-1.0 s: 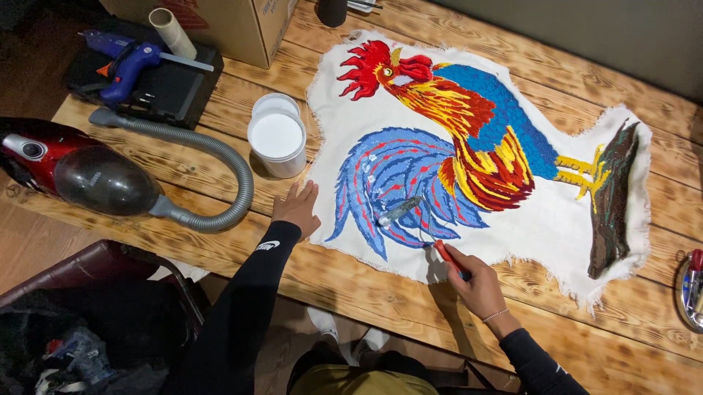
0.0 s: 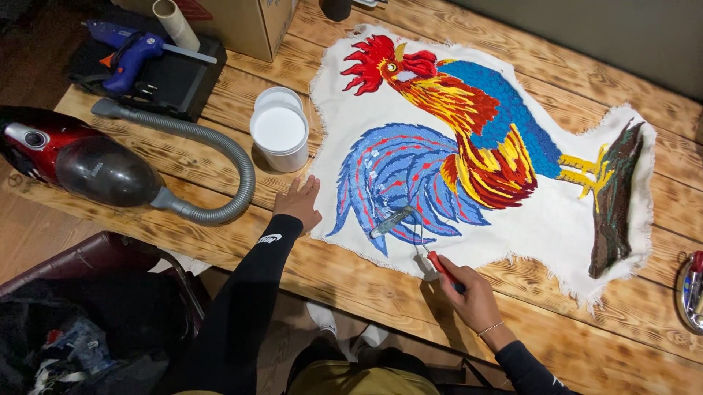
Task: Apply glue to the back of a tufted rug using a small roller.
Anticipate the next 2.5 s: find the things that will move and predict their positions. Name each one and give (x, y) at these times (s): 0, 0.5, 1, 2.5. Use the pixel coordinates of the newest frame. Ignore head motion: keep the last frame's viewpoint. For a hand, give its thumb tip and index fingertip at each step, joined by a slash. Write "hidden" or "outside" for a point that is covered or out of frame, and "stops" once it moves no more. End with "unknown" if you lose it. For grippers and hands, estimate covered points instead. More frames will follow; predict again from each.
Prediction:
small roller with red handle: (418, 242) (405, 233) (399, 220) (414, 214)
right hand: (441, 278)/(441, 257) (427, 271)/(428, 248) (417, 255)/(418, 233) (428, 250)/(431, 229)

